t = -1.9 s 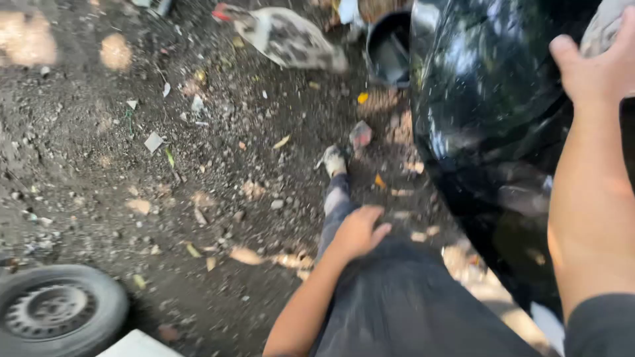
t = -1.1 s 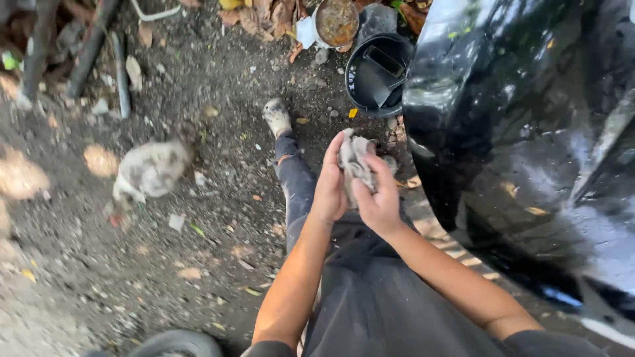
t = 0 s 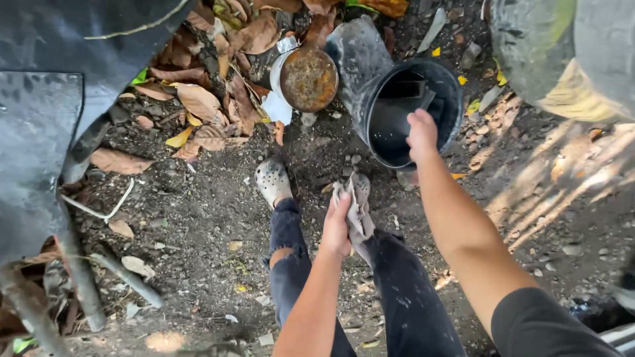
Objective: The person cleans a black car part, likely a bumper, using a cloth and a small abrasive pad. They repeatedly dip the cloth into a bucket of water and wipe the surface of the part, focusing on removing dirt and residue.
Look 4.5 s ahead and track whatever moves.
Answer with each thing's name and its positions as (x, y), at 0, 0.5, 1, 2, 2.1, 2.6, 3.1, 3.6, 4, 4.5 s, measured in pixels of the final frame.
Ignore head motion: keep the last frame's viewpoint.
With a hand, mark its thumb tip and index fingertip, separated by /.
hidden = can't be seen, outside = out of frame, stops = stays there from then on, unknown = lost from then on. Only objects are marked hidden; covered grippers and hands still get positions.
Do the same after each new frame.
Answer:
grey cloth rag: (355, 210) (366, 188) (368, 182) hidden hidden (428, 162) outside hidden hidden hidden
left hand: (347, 196)/(353, 186) (372, 176)/(373, 169) (370, 175)/(367, 164) (401, 167)/(390, 154) (397, 169)/(388, 157) (372, 209)/(368, 196) unknown
right hand: (410, 117)/(416, 112) (408, 115)/(416, 113) (391, 125)/(396, 115) (379, 138)/(381, 118) (381, 137)/(381, 133) (438, 168)/(441, 158) unknown

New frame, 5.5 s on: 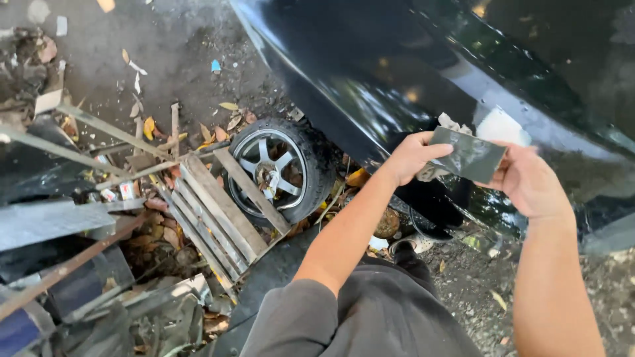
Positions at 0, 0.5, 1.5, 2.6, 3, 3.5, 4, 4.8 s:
grey cloth rag: (443, 149) (468, 142) (508, 141) (502, 136) stops
dark grey abrasive pad: (466, 155) (576, 209) (558, 206) (572, 179) (551, 170) (556, 166) (569, 209) (515, 195)
left hand: (448, 147)/(452, 143) (467, 175)/(476, 134) (497, 159)/(514, 132) (492, 145)/(509, 120) stops
right hand: (520, 147)/(481, 142) (580, 217)/(589, 225) (525, 186)/(555, 189) (542, 162)/(575, 160) (513, 159)/(548, 156) (529, 160)/(560, 150) (540, 191)/(567, 196) (518, 204)/(550, 211)

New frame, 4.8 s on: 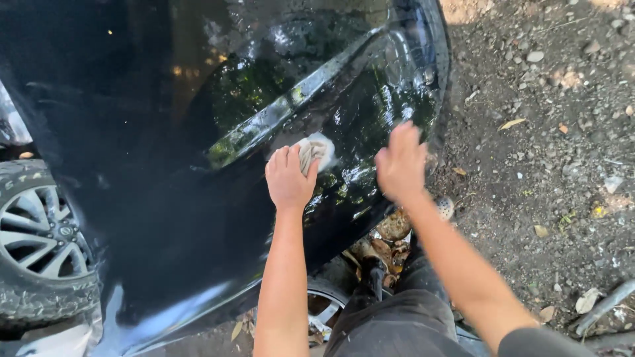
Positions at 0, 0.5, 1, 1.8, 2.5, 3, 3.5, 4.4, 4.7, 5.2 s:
grey cloth rag: (311, 154) (310, 151) (310, 153) (308, 154) (307, 152) (309, 152) (310, 152) (312, 165) (332, 173) (354, 161)
dark grey abrasive pad: (373, 156) (354, 189) (380, 177) (376, 160) (343, 172) (399, 131) (382, 163) (348, 215) (379, 169) (400, 162)
left hand: (316, 160)/(297, 146) (316, 160)/(297, 143) (317, 159)/(298, 143) (311, 162)/(295, 151) (313, 159)/(296, 146) (314, 161)/(297, 147) (316, 159)/(299, 146) (321, 170)/(308, 166) (344, 174)/(331, 174) (363, 166)/(348, 156)
right hand: (385, 150)/(400, 124) (340, 217)/(346, 187) (368, 201)/(374, 174) (363, 189)/(368, 164) (331, 201)/(329, 171) (377, 150)/(389, 124) (365, 182)/(376, 158) (345, 229)/(357, 199) (354, 193)/(375, 165) (349, 209)/(359, 174)

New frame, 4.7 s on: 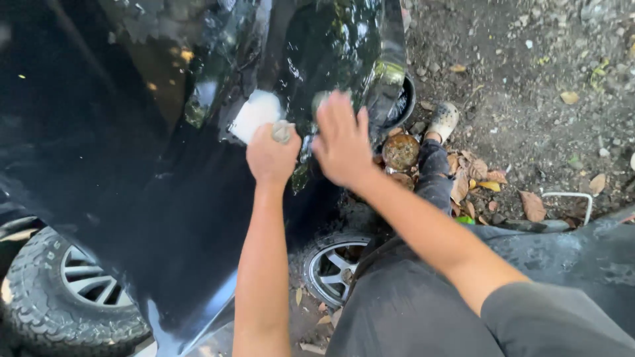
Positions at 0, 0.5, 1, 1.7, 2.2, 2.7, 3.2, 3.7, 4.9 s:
grey cloth rag: (281, 132) (297, 109) (275, 117) stops
dark grey abrasive pad: (327, 107) (346, 90) (366, 73) (342, 145) (366, 100) (354, 88) (345, 134) (342, 167) (344, 176)
left hand: (293, 128)/(281, 134) (308, 111)/(289, 107) (289, 126)/(258, 108) stops
right hand: (313, 143)/(322, 105) (310, 161)/(307, 122) (354, 98)/(364, 65) (334, 166)/(345, 131) (349, 123)/(366, 90) (340, 109)/(355, 77) (334, 159)/(345, 129) (336, 180)/(352, 150) (341, 189)/(353, 161)

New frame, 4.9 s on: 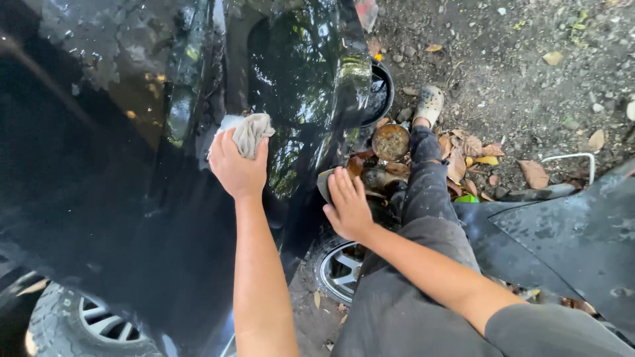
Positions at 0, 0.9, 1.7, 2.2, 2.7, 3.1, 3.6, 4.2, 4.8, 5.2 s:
grey cloth rag: (252, 133) (250, 135) (250, 134) (257, 139) (264, 139) (285, 71) (255, 75) (200, 159) stops
dark grey abrasive pad: (331, 184) (296, 191) (324, 154) (316, 82) (312, 32) hidden hidden hidden hidden hidden
left hand: (265, 140)/(231, 129) (262, 141)/(231, 133) (262, 140)/(231, 132) (282, 151)/(237, 125) (272, 139)/(261, 141) (297, 68)/(281, 75) (261, 73)/(250, 80) (212, 151)/(195, 156) (212, 153)/(190, 161) (213, 152)/(196, 160)
right hand: (331, 198)/(338, 168) (308, 218)/(296, 183) (321, 181)/(329, 144) (309, 110)/(315, 69) (300, 74)/(299, 40) (285, 81)/(267, 35) (276, 101)/(255, 79) (231, 60)/(214, 39) (241, 96)/(222, 84) (237, 88)/(214, 76)

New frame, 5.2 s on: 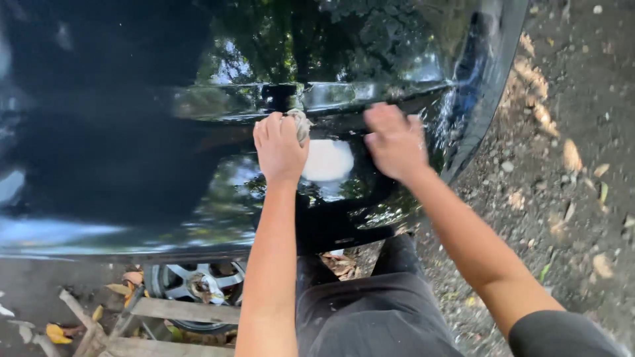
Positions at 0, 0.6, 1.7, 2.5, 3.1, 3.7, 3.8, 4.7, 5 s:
grey cloth rag: (298, 125) (327, 147) (342, 176) (336, 171) hidden hidden hidden hidden hidden
left hand: (306, 134)/(293, 123) (337, 149)/(323, 146) (340, 174)/(327, 171) (332, 169)/(322, 168) (336, 171)/(321, 167) (328, 172)/(319, 170) stops
right hand: (375, 137)/(375, 111) (401, 138)/(395, 107) (312, 157)/(283, 140) (380, 141)/(350, 126) (320, 131)/(294, 109) (253, 125)/(222, 100) (260, 124)/(228, 102) (286, 130)/(255, 119) (324, 137)/(293, 123)

